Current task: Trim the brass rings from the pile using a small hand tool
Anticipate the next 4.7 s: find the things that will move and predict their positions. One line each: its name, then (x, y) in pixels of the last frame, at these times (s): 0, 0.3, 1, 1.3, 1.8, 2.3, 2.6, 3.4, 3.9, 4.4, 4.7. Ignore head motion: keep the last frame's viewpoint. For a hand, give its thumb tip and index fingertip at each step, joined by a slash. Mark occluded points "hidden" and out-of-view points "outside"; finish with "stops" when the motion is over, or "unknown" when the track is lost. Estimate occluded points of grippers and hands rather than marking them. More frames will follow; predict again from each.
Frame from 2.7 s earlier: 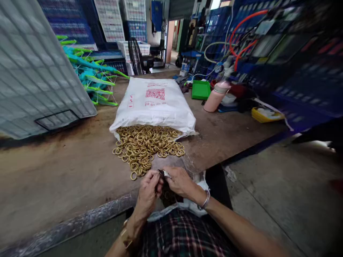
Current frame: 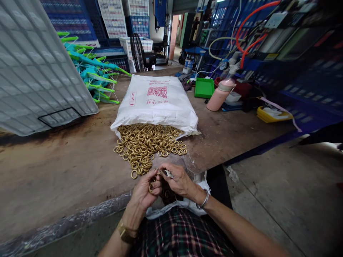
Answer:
small white-handled trimming knife: (168, 173) (171, 166) (169, 165) (167, 171) (169, 164) (164, 158) (164, 157) (172, 163) (170, 166) (170, 166) (165, 173)
handful of brass rings: (152, 187) (153, 184) hidden hidden hidden (163, 204) hidden hidden hidden hidden hidden
brass ring: (160, 171) (159, 168) (161, 170) (162, 170) (172, 184) hidden hidden hidden hidden hidden hidden
left hand: (158, 169)/(158, 173) (156, 168)/(155, 169) (162, 170)/(163, 178) (160, 168)/(161, 175) (171, 183)/(171, 192) (166, 193)/(169, 193) (166, 193)/(167, 191) (161, 174)/(157, 168) (164, 170)/(163, 174) (162, 171)/(161, 175) (160, 170)/(161, 175)
right hand: (160, 173)/(159, 173) (163, 165)/(164, 171) (162, 165)/(164, 171) (168, 173)/(164, 174) (173, 168)/(169, 167) (167, 160)/(164, 157) (169, 160)/(165, 158) (166, 165)/(166, 169) (165, 168)/(165, 171) (167, 167)/(165, 170) (168, 175)/(163, 174)

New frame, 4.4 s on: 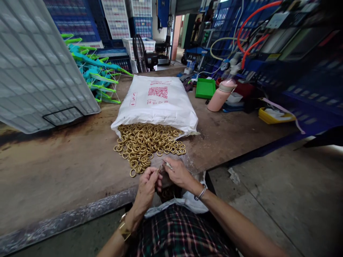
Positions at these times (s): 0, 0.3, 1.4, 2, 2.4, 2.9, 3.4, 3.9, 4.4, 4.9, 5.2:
small white-handled trimming knife: (168, 165) (163, 172) (169, 161) (168, 163) (165, 163) (165, 162) (163, 171) (160, 173) (158, 158) (165, 156) (166, 157)
brass ring: hidden hidden (159, 171) (159, 171) (158, 172) (158, 172) (157, 171) (155, 173) (156, 177) hidden hidden
left hand: (159, 169)/(159, 174) (158, 169)/(159, 174) (159, 172)/(159, 176) (157, 170)/(156, 174) (157, 171)/(157, 174) (156, 172)/(158, 173) (155, 171)/(156, 174) (154, 171)/(155, 177) (154, 172)/(154, 175) (149, 167)/(150, 173) (154, 165)/(155, 165)
right hand: (165, 166)/(163, 169) (166, 175)/(161, 173) (163, 163)/(164, 170) (161, 168)/(161, 170) (159, 166)/(161, 171) (157, 167)/(160, 171) (162, 173)/(160, 175) (164, 175)/(160, 173) (161, 158)/(160, 157) (160, 158)/(160, 161) (157, 161)/(160, 164)

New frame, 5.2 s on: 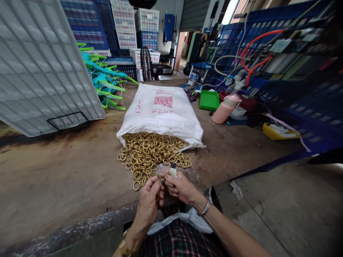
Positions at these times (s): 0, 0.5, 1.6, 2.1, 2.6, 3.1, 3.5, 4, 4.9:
small white-handled trimming knife: (174, 171) (171, 173) (172, 179) (169, 187) (167, 188) (166, 173) (163, 165) (176, 172) (169, 176)
brass ring: (161, 177) (161, 179) (164, 188) (164, 186) (163, 188) (167, 191) hidden hidden hidden
brass ring: hidden hidden hidden hidden hidden hidden hidden (164, 172) (161, 183)
handful of brass rings: (158, 196) (153, 191) hidden hidden hidden (162, 211) (156, 206) (155, 197) hidden
left hand: (162, 180)/(160, 179) (163, 182)/(164, 188) (164, 187)/(165, 194) (164, 186)/(163, 190) (164, 188)/(162, 193) (166, 193)/(165, 202) (160, 189)/(162, 188) (157, 181)/(157, 178) (162, 186)/(163, 186)
right hand: (165, 176)/(166, 178) (162, 174)/(164, 183) (165, 185)/(165, 187) (170, 188)/(166, 191) (172, 193)/(166, 193) (170, 177)/(166, 172) (168, 167)/(165, 165) (165, 172)/(166, 175) (163, 179)/(165, 185)

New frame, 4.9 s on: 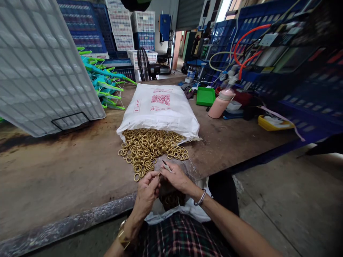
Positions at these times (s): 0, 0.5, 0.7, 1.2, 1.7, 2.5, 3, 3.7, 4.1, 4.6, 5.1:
small white-handled trimming knife: (167, 166) (166, 172) (162, 177) (161, 177) (163, 149) (173, 154) (173, 158) (168, 163) (168, 164) (164, 175) (163, 175)
brass ring: hidden hidden hidden hidden hidden (168, 153) (164, 164) (160, 169) (160, 172) stops
handful of brass rings: hidden hidden hidden hidden (154, 193) (153, 188) (152, 176) (151, 178) hidden hidden hidden
left hand: (160, 175)/(161, 176) (159, 174)/(158, 178) (159, 173)/(158, 178) (158, 175)/(157, 181) (157, 176)/(158, 183) (155, 171)/(156, 175) (160, 169)/(160, 164) (160, 172)/(163, 174) (160, 170)/(161, 177) (159, 170)/(159, 176) (159, 171)/(159, 179)
right hand: (161, 170)/(163, 175) (165, 173)/(163, 176) (167, 180)/(162, 180) (167, 179)/(162, 176) (164, 151)/(165, 148) (168, 155)/(167, 157) (166, 163)/(165, 164) (162, 165)/(165, 171) (163, 164)/(164, 170) (168, 178)/(163, 176) (167, 179)/(162, 179)

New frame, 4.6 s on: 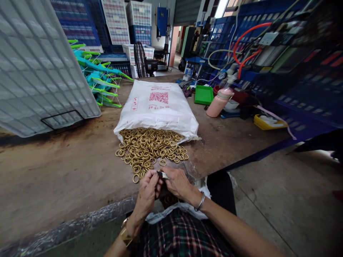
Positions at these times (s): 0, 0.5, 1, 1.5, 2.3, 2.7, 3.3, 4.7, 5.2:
small white-handled trimming knife: (163, 176) (163, 175) (166, 163) (168, 164) (167, 169) (167, 171) (163, 176) (170, 161) (166, 163)
brass ring: (162, 162) (162, 162) (162, 162) (163, 166) (159, 172) (159, 173) (159, 175) hidden hidden
left hand: (159, 172)/(158, 178) (159, 173)/(159, 180) (156, 173)/(158, 181) (154, 171)/(153, 175) (160, 173)/(159, 179) (159, 172)/(159, 178) (160, 175)/(159, 184) (157, 168)/(158, 170) (160, 170)/(161, 174)
right hand: (167, 178)/(162, 177) (166, 179)/(162, 179) (167, 164)/(166, 161) (166, 166)/(164, 164) (161, 170)/(163, 173) (165, 173)/(163, 176) (166, 178)/(162, 175) (160, 164)/(161, 167) (161, 166)/(165, 171)

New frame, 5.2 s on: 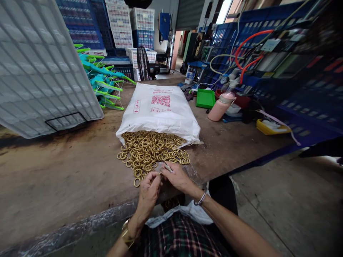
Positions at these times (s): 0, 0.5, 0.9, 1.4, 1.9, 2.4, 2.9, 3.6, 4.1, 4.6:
small white-handled trimming knife: (168, 167) (166, 176) (163, 176) (169, 174) (186, 202) (192, 208) (191, 174) (179, 164) (184, 169) (172, 177)
brass ring: (161, 173) (160, 174) (159, 175) (161, 179) (171, 194) hidden hidden hidden hidden hidden
handful of brass rings: hidden hidden hidden (157, 195) (165, 210) (166, 213) hidden hidden hidden hidden
left hand: (161, 174)/(162, 179) (160, 173)/(160, 179) (160, 174)/(160, 183) (159, 180)/(160, 186) (172, 194)/(171, 200) (171, 200)/(170, 202) (170, 196)/(169, 198) (146, 183)/(146, 181) (134, 152)/(126, 147) (144, 150)/(134, 146)
right hand: (163, 170)/(166, 175) (167, 177)/(164, 178) (167, 179)/(163, 176) (169, 177)/(165, 177) (183, 203)/(183, 208) (188, 208)/(189, 214) (192, 178)/(188, 169) (182, 165)/(178, 157) (183, 170)/(178, 164) (171, 178)/(167, 171)

